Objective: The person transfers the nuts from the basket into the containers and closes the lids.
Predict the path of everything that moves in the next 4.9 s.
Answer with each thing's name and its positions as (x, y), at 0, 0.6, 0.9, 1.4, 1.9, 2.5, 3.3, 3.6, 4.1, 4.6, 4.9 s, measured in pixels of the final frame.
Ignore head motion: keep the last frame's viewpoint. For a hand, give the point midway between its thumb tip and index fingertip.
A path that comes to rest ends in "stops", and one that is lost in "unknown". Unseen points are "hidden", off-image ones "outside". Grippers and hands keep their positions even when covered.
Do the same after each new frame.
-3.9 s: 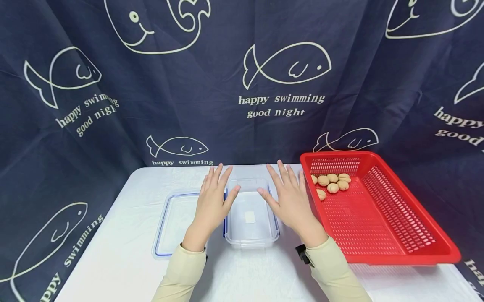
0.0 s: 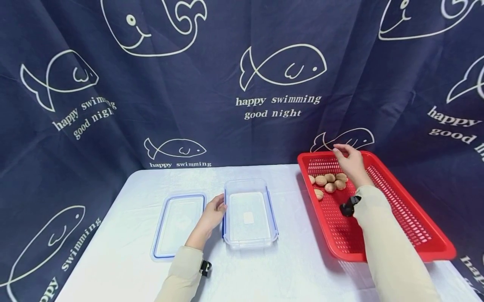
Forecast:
light brown walnut: (342, 177) (342, 177) (342, 177) (341, 176) (340, 176) (343, 174) (341, 161) (333, 154) (318, 146) (295, 143) (282, 147)
right hand: (341, 147) (348, 164) (350, 171) (343, 176) (346, 178) (349, 174) (347, 161) (339, 153) (326, 144) (302, 142) (289, 146)

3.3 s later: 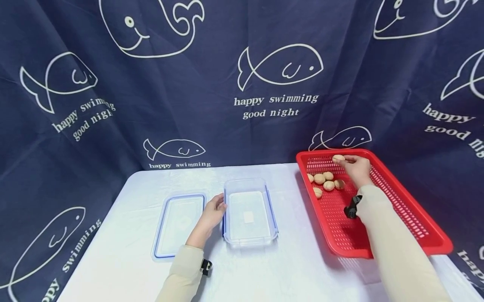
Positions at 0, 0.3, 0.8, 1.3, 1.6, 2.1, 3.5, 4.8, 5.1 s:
light brown walnut: (338, 159) (330, 152) (316, 143) (292, 142) (280, 145) (254, 158) (233, 185) (235, 195) (235, 195)
right hand: (345, 159) (337, 151) (324, 142) (300, 141) (287, 145) (261, 158) (239, 185) stops

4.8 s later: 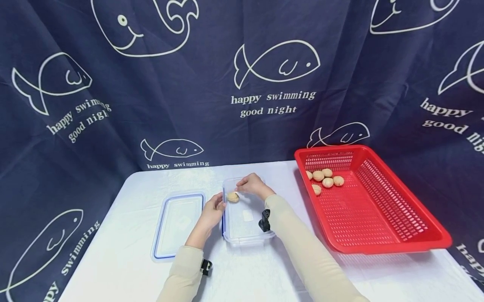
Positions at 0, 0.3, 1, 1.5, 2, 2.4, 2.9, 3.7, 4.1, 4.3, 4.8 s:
right hand: (241, 188) (240, 185) (249, 165) (267, 151) (295, 143) (314, 143) (332, 151) (347, 172) (344, 178) stops

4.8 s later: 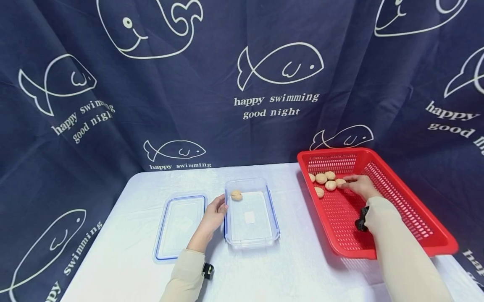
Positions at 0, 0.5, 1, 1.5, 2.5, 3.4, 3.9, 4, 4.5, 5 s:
light brown walnut: (340, 183) (340, 183) (340, 178) (335, 167) (301, 147) (254, 154) (239, 166) (237, 169) (235, 181) (235, 191)
right hand: (346, 182) (347, 182) (347, 177) (342, 164) (309, 146) (260, 154) (244, 166) (243, 169) (240, 182) (240, 189)

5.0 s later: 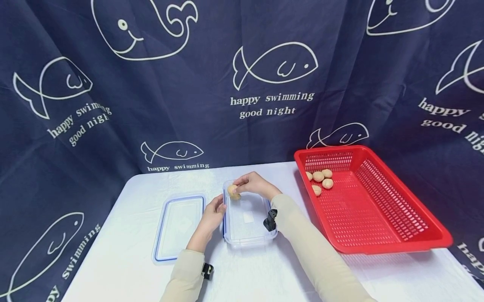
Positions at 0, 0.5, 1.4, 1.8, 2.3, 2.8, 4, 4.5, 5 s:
light brown walnut: (233, 190) (232, 196) (232, 203) stops
right hand: (238, 189) (237, 196) (238, 181) (246, 172) (271, 156) (301, 152) (335, 175) (334, 182) (332, 183)

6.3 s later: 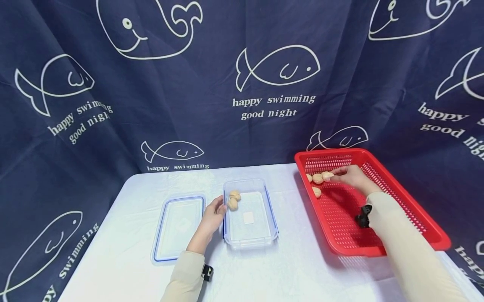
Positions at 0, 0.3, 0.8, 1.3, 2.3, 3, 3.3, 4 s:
light brown walnut: (327, 175) (328, 172) (323, 166) (308, 160) (262, 169) (246, 193) (242, 200) (237, 207)
right hand: (335, 177) (334, 173) (330, 166) (315, 160) (267, 171) (250, 193) (247, 203) (243, 210)

